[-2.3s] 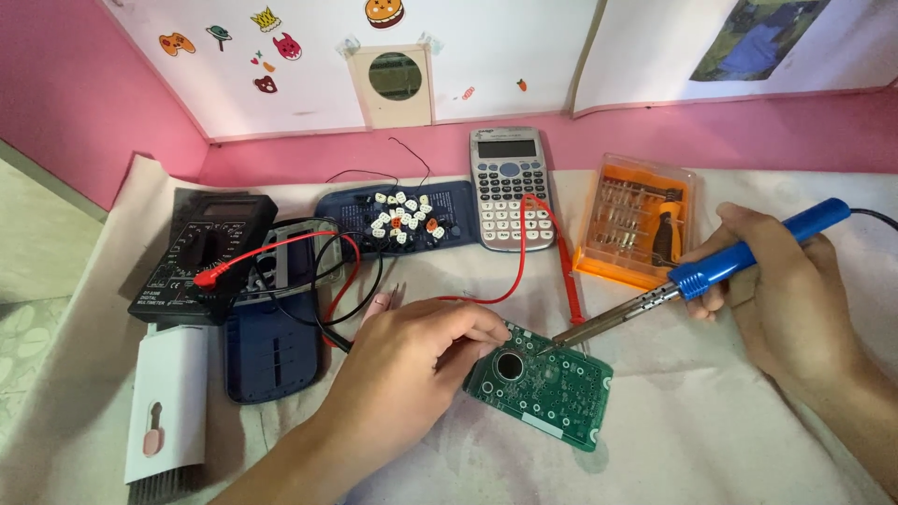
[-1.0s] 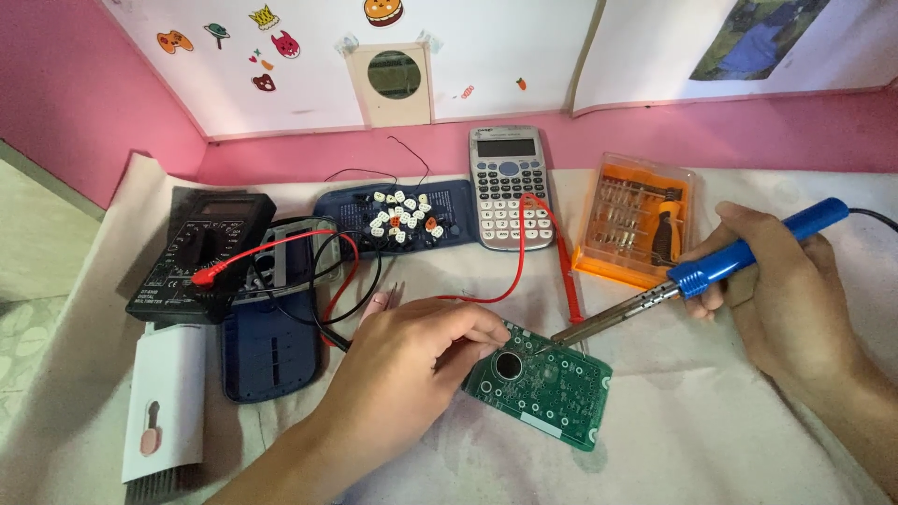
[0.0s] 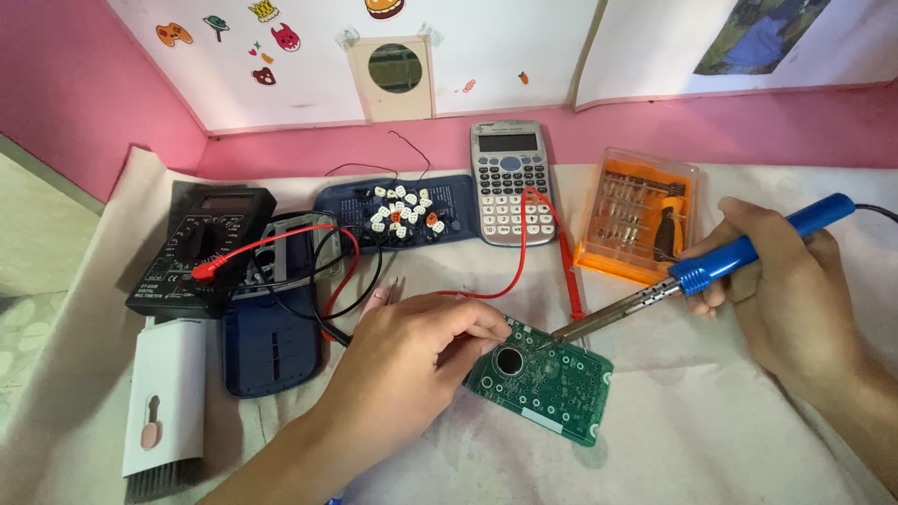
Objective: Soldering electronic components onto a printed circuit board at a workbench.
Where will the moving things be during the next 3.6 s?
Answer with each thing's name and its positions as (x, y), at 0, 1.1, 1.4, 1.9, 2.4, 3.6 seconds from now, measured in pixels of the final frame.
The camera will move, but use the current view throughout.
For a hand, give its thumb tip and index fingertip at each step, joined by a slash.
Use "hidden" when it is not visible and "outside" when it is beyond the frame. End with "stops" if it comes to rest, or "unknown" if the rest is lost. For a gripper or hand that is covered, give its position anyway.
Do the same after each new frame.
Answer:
blue-handled soldering iron: (695, 274) (691, 273) (694, 273) (864, 213) outside outside
left hand: (488, 335)/(498, 342) (480, 332)/(493, 340) (481, 332)/(495, 338) (475, 334)/(489, 341) (471, 318)/(482, 316) (457, 308)/(472, 305)
right hand: (725, 201)/(709, 276) (726, 200)/(709, 280) (722, 199)/(714, 276) outside/(834, 210) outside outside/(874, 177)

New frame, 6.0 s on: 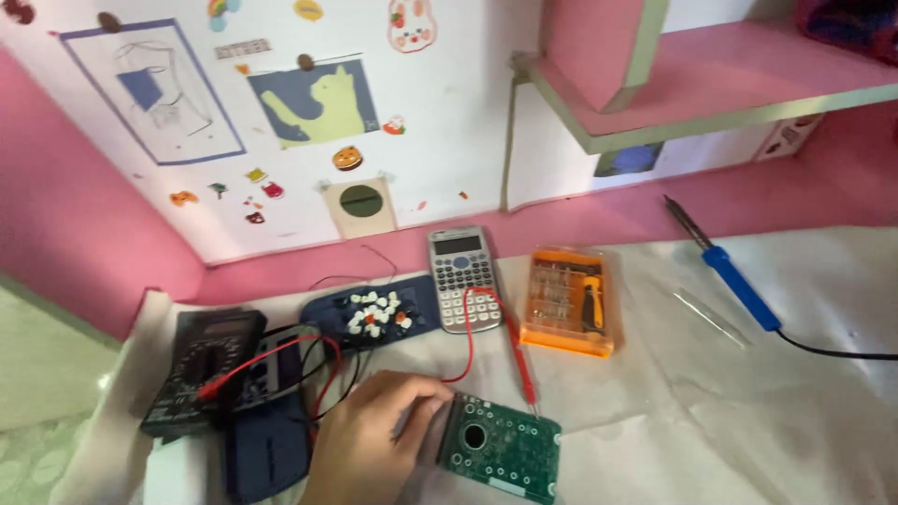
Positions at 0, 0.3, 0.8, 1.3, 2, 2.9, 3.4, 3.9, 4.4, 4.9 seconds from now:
green circuit board with display: (494, 446) (494, 446) (494, 446) (494, 446) (511, 447) (466, 371) (460, 362) (464, 367) (451, 354) (459, 356)
clear tube of solder wire: (711, 317) (711, 317) (711, 317) (711, 317) (711, 317) (711, 317) (634, 414) (602, 407) hidden hidden
left hand: (430, 403)/(442, 398) (432, 393)/(437, 390) (303, 308)/(343, 285) (348, 352)/(374, 302) (463, 419)/(458, 387) (426, 350)/(428, 334) (419, 346)/(420, 338) (420, 350)/(424, 338) (405, 340)/(407, 322) (419, 347)/(419, 333)

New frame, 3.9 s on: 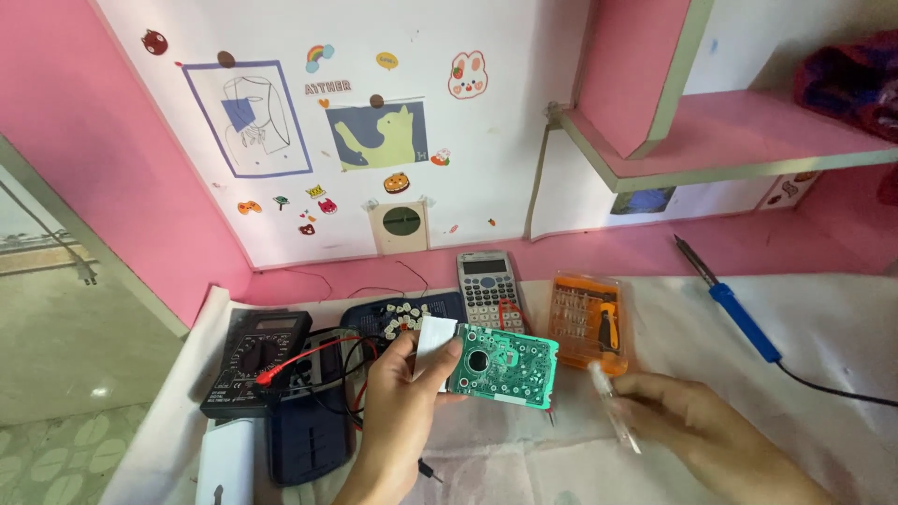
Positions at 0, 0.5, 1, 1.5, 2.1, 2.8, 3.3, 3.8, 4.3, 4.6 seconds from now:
green circuit board with display: (491, 363) (480, 352) (487, 355) (497, 357) (500, 351) (512, 367) (514, 370) (507, 362) (502, 359) (475, 345)
clear tube of solder wire: (613, 407) hidden hidden hidden hidden hidden hidden hidden hidden (672, 290)
left hand: (455, 345)/(456, 337) (442, 335)/(441, 323) (453, 343)/(450, 334) (465, 350)/(460, 333) (473, 355)/(467, 337) (488, 363)/(482, 349) (489, 365)/(484, 349) (479, 357)/(476, 342) (472, 354)/(469, 337) (440, 332)/(439, 326)
right hand: (614, 406)/(604, 416) (580, 306)/(604, 372) (576, 329)/(588, 366) (568, 344)/(562, 373) (541, 355)/(551, 406) (560, 349)/(558, 375) (553, 346)/(577, 399) (545, 370)/(574, 424) (571, 348)/(572, 388) (646, 294)/(624, 338)

